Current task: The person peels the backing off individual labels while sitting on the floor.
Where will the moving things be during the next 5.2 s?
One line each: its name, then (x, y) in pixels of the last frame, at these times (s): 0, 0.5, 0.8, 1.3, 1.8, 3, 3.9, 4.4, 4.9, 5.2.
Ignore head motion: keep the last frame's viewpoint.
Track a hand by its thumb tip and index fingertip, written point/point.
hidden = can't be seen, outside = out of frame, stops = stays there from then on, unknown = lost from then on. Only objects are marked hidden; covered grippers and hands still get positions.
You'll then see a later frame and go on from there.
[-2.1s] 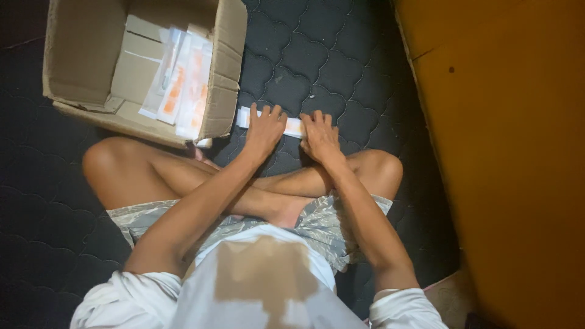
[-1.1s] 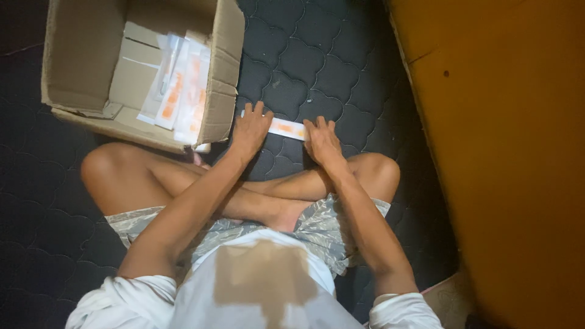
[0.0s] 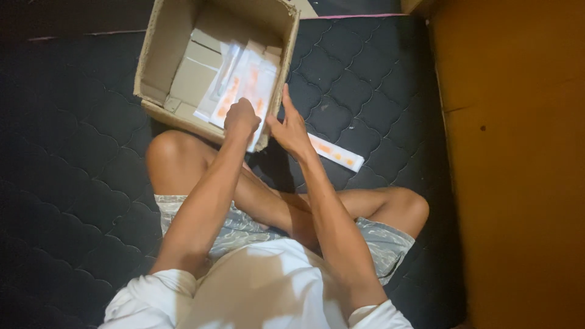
translucent label strip with orange print: (255, 90) (253, 91) (246, 88) (328, 153) (330, 166) (322, 154) (321, 155) (310, 147) (326, 151) (323, 149)
left hand: (256, 121)/(245, 111) (248, 117)/(241, 110) (245, 96)/(246, 98) (305, 162)/(310, 156) (336, 163)/(336, 160) (291, 136)/(293, 135) (288, 140)/(288, 131) (331, 151)/(334, 144) (284, 126)/(293, 121) (282, 124)/(292, 122)
right hand: (270, 119)/(286, 88) (274, 115)/(286, 84) (259, 111)/(281, 82) (353, 144)/(355, 130) (355, 148)/(344, 141) (363, 170)/(361, 160) (349, 165)/(347, 150) (343, 161)/(340, 148) (355, 164)/(353, 152) (376, 153)/(380, 138)

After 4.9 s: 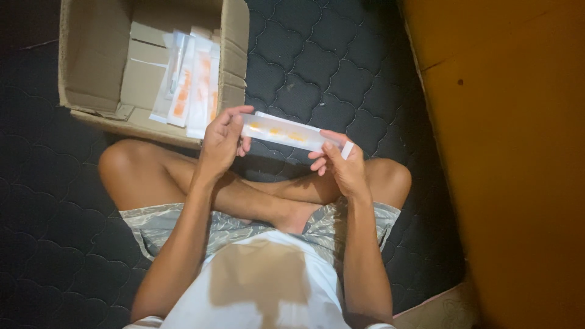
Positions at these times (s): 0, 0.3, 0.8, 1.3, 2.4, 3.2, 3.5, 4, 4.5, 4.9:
translucent label strip with orange print: (291, 134) (286, 133) (283, 140) (276, 129) (268, 175) (299, 148) (278, 142) (281, 136) (282, 134) (286, 151)
left hand: (239, 116)/(250, 108) (236, 114)/(248, 110) (235, 118)/(248, 114) (238, 112)/(243, 118) (302, 160)/(297, 163) (263, 146)/(268, 140) (247, 139)/(251, 134) (240, 118)/(248, 119) (250, 125)/(258, 114) (273, 138)/(270, 138)
right hand: (325, 143)/(322, 130) (342, 129)/(345, 112) (295, 139)/(292, 143) (317, 141)/(310, 146) (306, 137)/(299, 132) (291, 139)/(284, 132) (336, 137)/(329, 128) (339, 132)/(334, 125) (288, 146)/(280, 144) (287, 160)/(282, 159)

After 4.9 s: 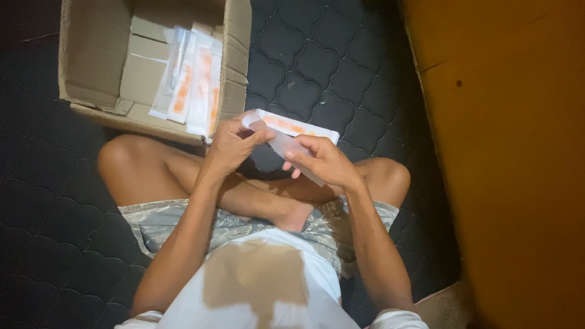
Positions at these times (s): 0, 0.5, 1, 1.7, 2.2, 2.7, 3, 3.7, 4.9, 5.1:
translucent label strip with orange print: (286, 147) (285, 125) (296, 125) (300, 126) (298, 126) (289, 124) stops
translucent label strip with orange print: hidden hidden hidden hidden hidden hidden (214, 80) (197, 65) (295, 128) (293, 126)
open cardboard box: (156, 62) (156, 62) (156, 62) (156, 62) (156, 62) (156, 62) (180, 63) (162, 61) stops
left hand: (274, 134)/(270, 134) (244, 112)/(243, 103) (268, 109)/(271, 104) (281, 118)/(286, 118) (275, 124)/(280, 120) (188, 41)/(195, 48) (225, 112)/(207, 103) (191, 63)/(199, 60) (262, 124)/(264, 121) (259, 122)/(262, 117)
right hand: (288, 157)/(283, 156) (324, 143)/(323, 131) (334, 134)/(335, 131) (319, 150)/(321, 126) (323, 145)/(321, 125) (222, 99)/(247, 64) (241, 123)/(258, 88) (217, 108)/(238, 72) (340, 130)/(341, 143) (340, 130)/(339, 136)

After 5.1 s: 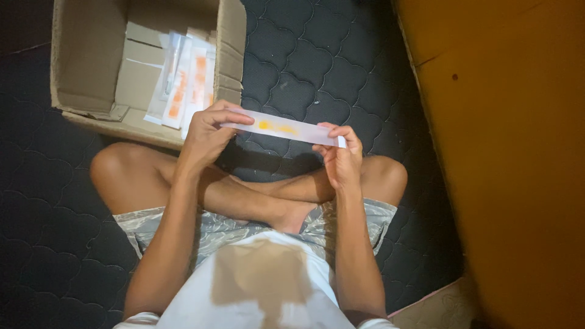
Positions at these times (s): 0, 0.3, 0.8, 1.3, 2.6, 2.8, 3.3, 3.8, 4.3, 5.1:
translucent label strip with orange print: (284, 129) (281, 117) (299, 115) (286, 129) (289, 133) (295, 127) (301, 136) (302, 129) (282, 164) (261, 140)
left hand: (249, 126)/(251, 121) (239, 128)/(254, 111) (256, 126)/(252, 106) (242, 130)/(240, 117) (240, 128)/(247, 130) (244, 124)/(251, 126) (252, 134)/(259, 136) (261, 155)/(269, 153) (255, 125)/(263, 132) (198, 110)/(212, 115)
right hand: (333, 130)/(332, 136) (335, 147)/(330, 142) (363, 131)/(330, 112) (325, 121)/(313, 110) (333, 125)/(327, 118) (345, 124)/(335, 112) (301, 125)/(287, 117) (334, 105)/(322, 96) (254, 138)/(262, 161) (311, 152)/(304, 138)

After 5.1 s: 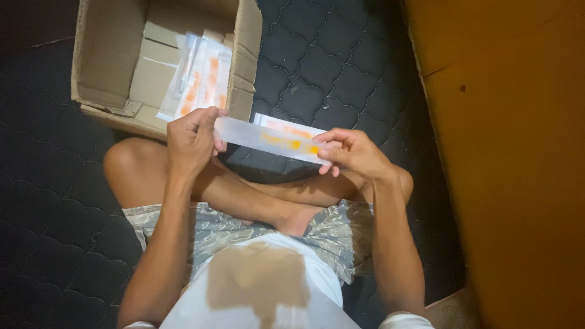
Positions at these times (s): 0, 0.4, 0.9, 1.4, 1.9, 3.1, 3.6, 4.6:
translucent label strip with orange print: (272, 140) (275, 122) (272, 131) (277, 134) (279, 137) (290, 158) (290, 147) (305, 129)
left hand: (214, 108)/(226, 113) (219, 127)/(228, 121) (280, 124)/(291, 117) (239, 117)/(250, 114) (254, 124)/(267, 122) (298, 147)/(303, 133) (290, 145)/(291, 143) (284, 159)/(288, 156)
right hand: (320, 154)/(314, 141) (335, 130)/(333, 122) (329, 140)/(329, 133) (334, 141)/(332, 135) (286, 133)/(290, 143) (302, 147)/(297, 144) (303, 151)/(301, 136) (316, 120)/(310, 112)

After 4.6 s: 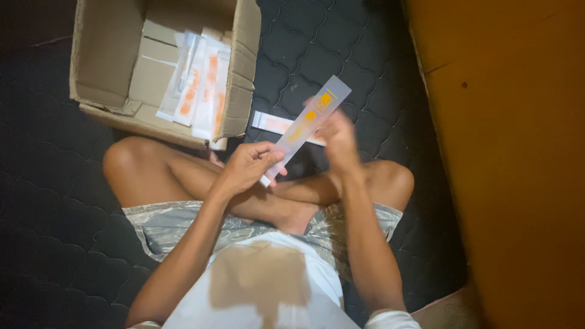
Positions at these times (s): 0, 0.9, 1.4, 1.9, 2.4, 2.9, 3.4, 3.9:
translucent label strip with orange print: (304, 126) (301, 138) (288, 141) (293, 139) (295, 161) (254, 120) (272, 165) (301, 144)
left hand: (284, 157)/(288, 154) (262, 147)/(277, 141) (274, 143)/(267, 102) (294, 147)/(301, 128) (285, 141)/(285, 150) (217, 87)/(231, 93) (302, 152)/(301, 156) (259, 139)/(262, 140)
right hand: (316, 117)/(309, 109) (347, 115)/(333, 104) (310, 161)/(314, 126) (288, 154)/(295, 156) (287, 161)/(290, 162) (303, 164)/(293, 175) (303, 140)/(300, 130) (352, 134)/(343, 129)

